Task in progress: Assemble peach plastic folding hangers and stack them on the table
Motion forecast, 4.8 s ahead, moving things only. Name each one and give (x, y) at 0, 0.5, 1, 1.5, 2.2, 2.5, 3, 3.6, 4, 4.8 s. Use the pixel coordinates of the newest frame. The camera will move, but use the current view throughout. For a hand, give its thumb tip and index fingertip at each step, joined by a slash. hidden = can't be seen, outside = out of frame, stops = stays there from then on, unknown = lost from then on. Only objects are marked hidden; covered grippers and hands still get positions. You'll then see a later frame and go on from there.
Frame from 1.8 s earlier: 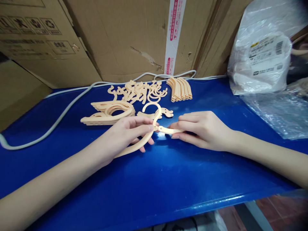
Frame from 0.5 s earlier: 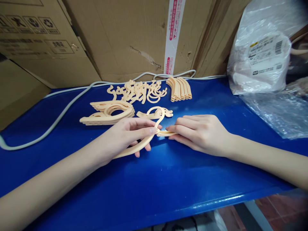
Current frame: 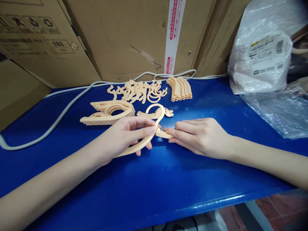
peach plastic folding hanger with hook: (152, 135) (152, 136) (152, 138) (152, 138) (155, 137) (155, 137) (156, 135) (157, 132) stops
left hand: (161, 130)/(160, 132) (160, 132)/(160, 134) (161, 134)/(161, 134) (162, 136)/(160, 137) (163, 137)/(160, 139) (163, 136)/(160, 138) (161, 135)/(161, 137) (161, 136)/(162, 138) (161, 134)/(162, 137) (160, 134)/(162, 142)
right hand: (171, 140)/(167, 131) (170, 143)/(169, 136) (171, 138)/(171, 133) (171, 142)/(168, 133) (173, 145)/(169, 136) (174, 145)/(170, 137) (173, 146)/(171, 138) (173, 145)/(176, 140) (172, 145)/(175, 140) (171, 142)/(172, 141)

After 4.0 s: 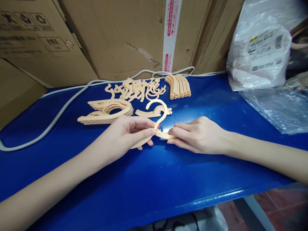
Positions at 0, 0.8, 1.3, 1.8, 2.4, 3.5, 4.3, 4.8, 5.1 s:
peach plastic folding hanger with hook: (156, 129) (157, 129) (159, 132) (157, 130) (158, 130) (175, 130) (185, 117) (186, 114) (184, 114)
curved peach plastic hanger arm: (170, 137) (171, 136) (178, 132) (176, 124) (177, 117) (169, 110) (179, 98) (179, 100) (179, 103)
left hand: (159, 132)/(161, 135) (158, 132)/(160, 140) (159, 139)/(154, 139) (160, 134)/(151, 135) (162, 136)/(151, 136) (164, 146)/(159, 142) (156, 132)/(153, 130) (158, 135)/(159, 116) (157, 132)/(154, 118)
right hand: (170, 143)/(174, 138) (169, 140)/(171, 139) (172, 138)/(178, 139) (168, 136)/(175, 127) (177, 128)/(175, 126) (173, 129)/(171, 126) (188, 109)/(182, 112) (186, 107)/(185, 110) (182, 108)/(179, 105)

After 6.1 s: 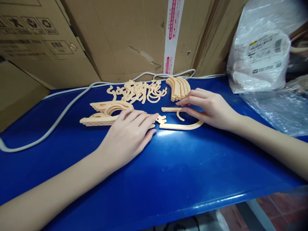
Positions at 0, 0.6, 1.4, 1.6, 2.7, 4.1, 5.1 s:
peach plastic folding hanger with hook: (185, 118) (178, 113) (186, 115) (186, 115) (185, 115) (179, 122) (180, 120)
curved peach plastic hanger arm: (180, 110) (178, 108) (186, 101) (186, 102) (185, 100) (179, 111) (181, 108)
small peach plastic hanger clip: (154, 124) (152, 127) (157, 129) (157, 130) (157, 133) hidden hidden
small peach plastic hanger clip: (159, 118) (157, 117) (149, 120) stops
left hand: (155, 129)/(158, 117) (155, 127)/(158, 118) (154, 131)/(158, 129) (153, 130)/(157, 130) (163, 136)/(155, 139) (161, 138)/(151, 140) (162, 137)/(152, 140)
right hand: (183, 110)/(177, 108) (173, 132)/(176, 129) (178, 135)/(177, 127) (176, 136)/(177, 129) (175, 134)/(173, 128) (173, 139)/(172, 138) (174, 139)/(173, 135)

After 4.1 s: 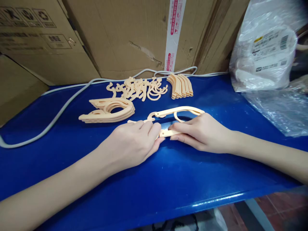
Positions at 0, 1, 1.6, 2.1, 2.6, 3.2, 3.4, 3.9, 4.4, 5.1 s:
peach plastic folding hanger with hook: (180, 119) (181, 118) (181, 118) (178, 117) (175, 115) (174, 116) (174, 118) (177, 122) (176, 124) (176, 125)
curved peach plastic hanger arm: (180, 108) (182, 105) (181, 106) (180, 104) (174, 102) (171, 105) (170, 107) (172, 102) stops
small peach plastic hanger clip: hidden hidden hidden (152, 138) (153, 140) (151, 135) (150, 136) (154, 152) (153, 155) (161, 141)
left hand: (161, 136)/(150, 138) (162, 135)/(151, 138) (161, 136)/(149, 140) (160, 135)/(148, 138) (162, 138)/(149, 142) (157, 131)/(147, 136) (156, 131)/(147, 136) (150, 146)/(158, 145) (151, 143)/(165, 141) (160, 139)/(166, 135)
right hand: (174, 137)/(172, 136) (174, 137)/(173, 133) (174, 138)/(173, 135) (174, 137)/(173, 131) (178, 127)/(176, 123) (183, 109)/(181, 111) (182, 110)/(178, 112) (181, 111)/(176, 112) (179, 112)/(174, 112) (179, 113)/(175, 113)

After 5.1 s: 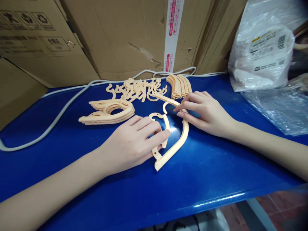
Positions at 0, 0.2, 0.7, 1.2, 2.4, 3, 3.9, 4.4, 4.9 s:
peach plastic folding hanger with hook: (176, 126) (176, 125) (175, 124) (175, 124) (172, 132) (173, 136) (174, 140) (176, 151) (163, 150)
curved peach plastic hanger arm: (172, 102) (172, 101) (173, 101) (173, 102) (169, 122) (171, 126) (174, 130) (183, 143) (153, 150)
small peach plastic hanger clip: (162, 142) (169, 138) (158, 152) (162, 147) (167, 138) hidden hidden hidden (161, 131)
small peach plastic hanger clip: (151, 116) (151, 116) (151, 116) (151, 116) (151, 116) (151, 116) (155, 119) (162, 116) (208, 94)
left hand: (160, 140)/(167, 136) (161, 145)/(174, 143) (160, 143)/(169, 144) (168, 160)/(174, 139) (160, 142)/(166, 139) (163, 147)/(166, 147) (157, 147)/(175, 146) (164, 148)/(169, 153) (162, 144)/(157, 129)
right hand: (179, 114)/(175, 113) (179, 114)/(175, 114) (179, 115)/(175, 114) (178, 116)/(175, 114) (179, 129)/(175, 129) (181, 125)/(171, 125) (175, 119)/(169, 113) (178, 116)/(180, 115) (208, 72)/(202, 72)

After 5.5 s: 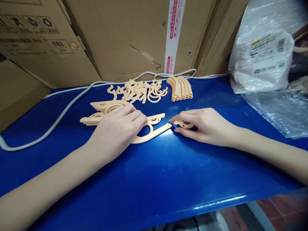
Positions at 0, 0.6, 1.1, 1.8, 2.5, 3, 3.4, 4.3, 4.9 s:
peach plastic folding hanger with hook: (146, 130) (145, 131) (144, 131) (159, 132) (153, 131) (156, 126) (157, 126) stops
curved peach plastic hanger arm: (149, 119) (148, 118) (148, 117) (157, 115) (157, 115) (160, 113) (160, 112) (161, 114) (162, 116)
small peach plastic hanger clip: (182, 124) (179, 117) (179, 115) (181, 116) (178, 122) (175, 119) (177, 123) (177, 129) (180, 131)
left hand: (146, 123)/(144, 122) (145, 123)/(142, 125) (141, 122)/(143, 123) (156, 134)/(156, 134) (161, 141)/(159, 137) (159, 134)/(157, 135) (160, 134)/(157, 135) (160, 136)/(160, 137) (160, 138)/(161, 137)
right hand: (177, 130)/(171, 125) (179, 121)/(169, 116) (180, 122)/(175, 123) (181, 120)/(179, 124) (182, 125)/(184, 130) (177, 122)/(177, 127) (175, 128)/(179, 133) (175, 132)/(168, 129) (176, 135)/(171, 130)

